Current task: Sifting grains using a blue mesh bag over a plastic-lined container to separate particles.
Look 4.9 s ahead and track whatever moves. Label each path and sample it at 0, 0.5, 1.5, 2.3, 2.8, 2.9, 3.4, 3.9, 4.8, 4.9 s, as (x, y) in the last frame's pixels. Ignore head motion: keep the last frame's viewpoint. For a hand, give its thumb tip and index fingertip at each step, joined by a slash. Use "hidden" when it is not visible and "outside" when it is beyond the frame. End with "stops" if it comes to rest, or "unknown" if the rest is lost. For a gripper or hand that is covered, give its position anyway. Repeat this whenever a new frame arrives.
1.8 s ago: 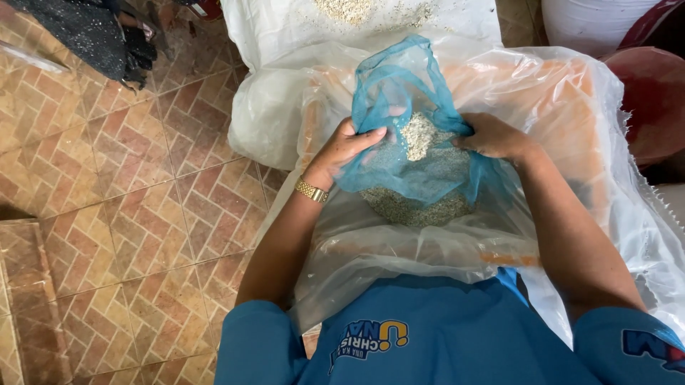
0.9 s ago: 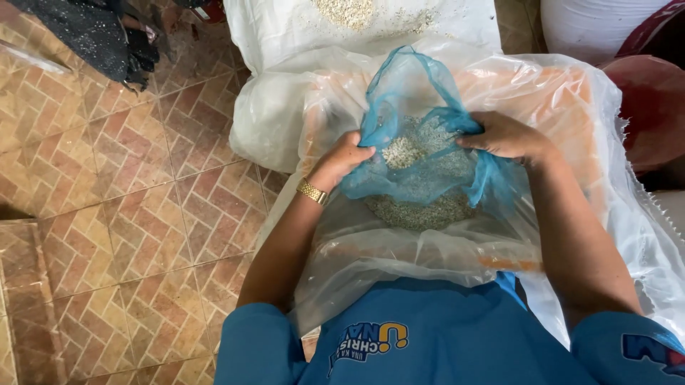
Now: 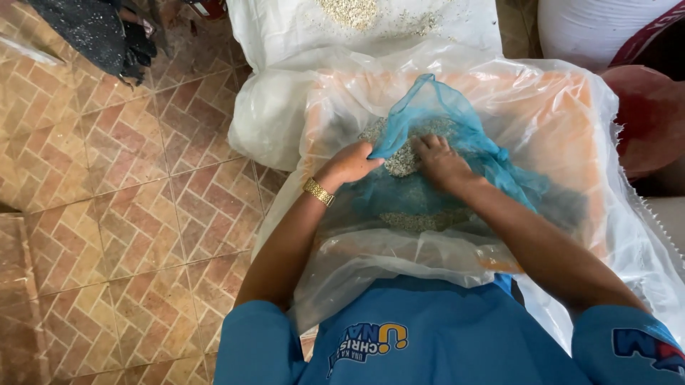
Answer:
right hand: (418, 168)/(413, 141) (430, 148)/(432, 142) (419, 143)/(421, 141) (430, 150)/(427, 147) (426, 145)/(433, 143) (427, 146)/(430, 142) (420, 161)/(422, 156) (406, 180)/(405, 167) (409, 170)/(410, 165) (416, 158)/(420, 155)

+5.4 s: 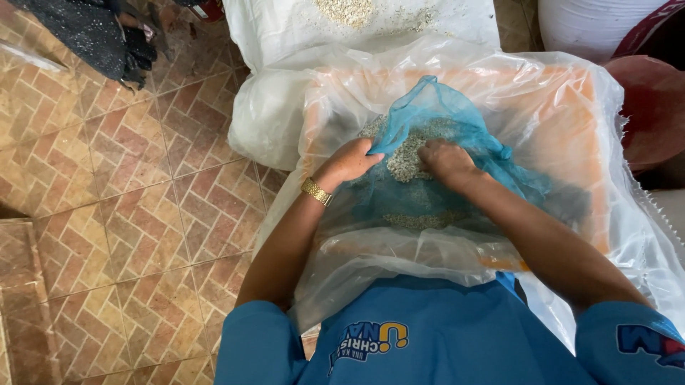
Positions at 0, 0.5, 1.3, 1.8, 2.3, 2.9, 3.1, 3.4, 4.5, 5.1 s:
blue mesh bag with grains: (437, 150) (429, 151) (424, 138) (434, 117) (423, 123) (430, 128) (428, 127) (420, 130) (419, 130) (416, 137)
left hand: (384, 154)/(373, 159) (384, 154)/(372, 158) (377, 145)/(379, 150) (382, 132)/(374, 142) (397, 106)/(385, 141) (383, 131)/(373, 131) (381, 134)/(374, 135) (389, 128)/(388, 141) (391, 128)/(385, 144) (392, 123)/(384, 128)
right hand: (423, 169)/(427, 160) (436, 144)/(450, 139) (483, 147)/(481, 143) (479, 97)/(484, 103) (452, 124)/(462, 122) (474, 99)/(467, 115) (482, 99)/(468, 110) (445, 119)/(449, 131) (439, 116)/(444, 130) (443, 127)/(447, 140)

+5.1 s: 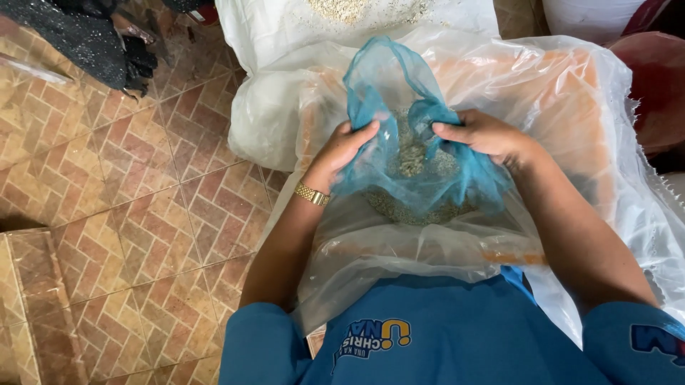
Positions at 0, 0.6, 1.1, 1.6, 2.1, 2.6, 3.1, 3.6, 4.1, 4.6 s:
blue mesh bag with grains: (410, 135) (418, 140) (407, 153) (420, 140) (406, 150) (430, 131) (407, 124) (407, 124) (413, 114) (407, 115)
left hand: (384, 122)/(377, 128) (402, 148)/(387, 163) (381, 117)/(379, 130) (403, 142)/(396, 146) (381, 116)/(376, 134) (385, 153)/(377, 151) (387, 124)/(386, 132) (385, 124)/(367, 145) (375, 128)/(373, 122) (388, 118)/(385, 102)
right hand: (438, 123)/(442, 136) (433, 126)/(441, 133) (426, 163)/(426, 167) (445, 113)/(449, 127) (432, 163)/(433, 163) (453, 118)/(449, 117) (431, 136)/(437, 134) (437, 126)/(442, 129) (447, 119)/(454, 118) (442, 129)/(447, 124)

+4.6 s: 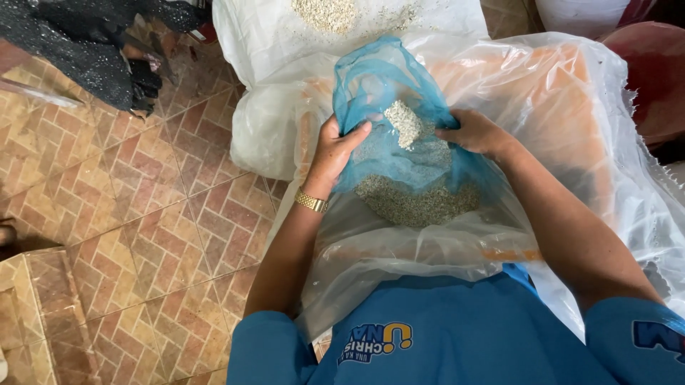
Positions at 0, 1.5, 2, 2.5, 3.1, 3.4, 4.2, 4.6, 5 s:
blue mesh bag with grains: (398, 120) (397, 122) (420, 126) (401, 124) (396, 123) (410, 117) (397, 122) (403, 125) (417, 124)
left hand: (377, 124)/(373, 109) (378, 118)/(373, 120) (372, 148)/(361, 152) (385, 131)/(382, 118) (380, 131)/(379, 114) (378, 137)/(373, 127) (383, 133)/(378, 117) (378, 134)/(375, 135) (368, 146)/(361, 148)
right hand: (435, 131)/(440, 126) (433, 133)/(436, 130) (459, 119)/(455, 95) (432, 133)/(435, 124) (436, 134)/(442, 132) (447, 118)/(444, 104) (444, 131)/(445, 120) (437, 133)/(437, 126) (454, 126)/(447, 103)

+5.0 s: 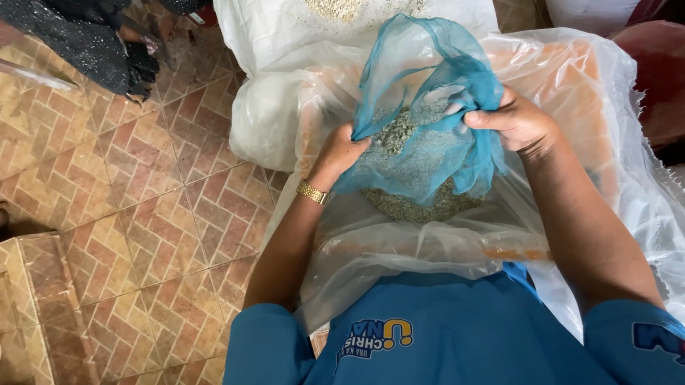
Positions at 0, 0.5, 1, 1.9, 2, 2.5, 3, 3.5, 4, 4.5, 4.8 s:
blue mesh bag with grains: (425, 118) (404, 116) (400, 118) (417, 112) (423, 116) (415, 117) (399, 116) (417, 113) (407, 114) (400, 119) (403, 121)
left hand: (372, 138)/(365, 141) (383, 123)/(379, 108) (385, 125)/(386, 111) (391, 130)/(382, 130) (383, 140)/(376, 138) (393, 135)/(387, 128) (386, 121)/(379, 124) (373, 126)/(363, 137) (383, 113)/(377, 123) (389, 109)/(380, 122) (370, 116)/(358, 133)
right hand: (463, 121)/(457, 97) (442, 131)/(443, 129) (443, 134)/(444, 118) (462, 119)/(454, 97) (473, 121)/(464, 87) (446, 120)/(444, 107) (443, 132)/(448, 122) (455, 125)/(447, 107) (442, 128)/(444, 122) (441, 136)/(445, 130) (433, 135)/(438, 132)

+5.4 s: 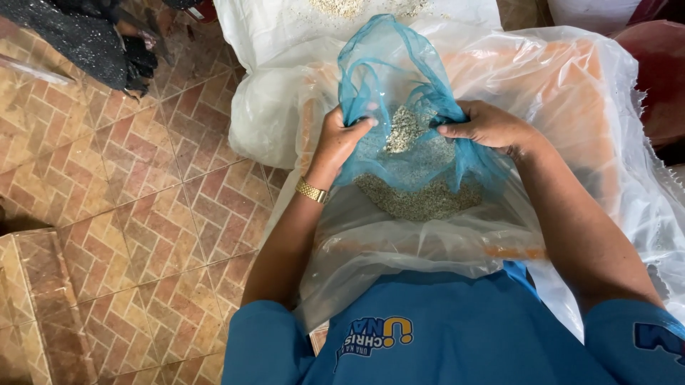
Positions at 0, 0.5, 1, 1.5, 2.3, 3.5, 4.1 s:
left hand: (373, 118)/(372, 107) (374, 99)/(372, 120) (385, 110)/(381, 117) (379, 126)/(371, 133) (383, 114)/(387, 126) (381, 111)/(382, 125) (388, 117)/(382, 126)
right hand: (434, 128)/(437, 124) (434, 132)/(439, 130) (429, 132)/(435, 129) (455, 122)/(447, 103) (438, 133)/(443, 126) (435, 135)/(442, 130) (442, 128)/(437, 118)

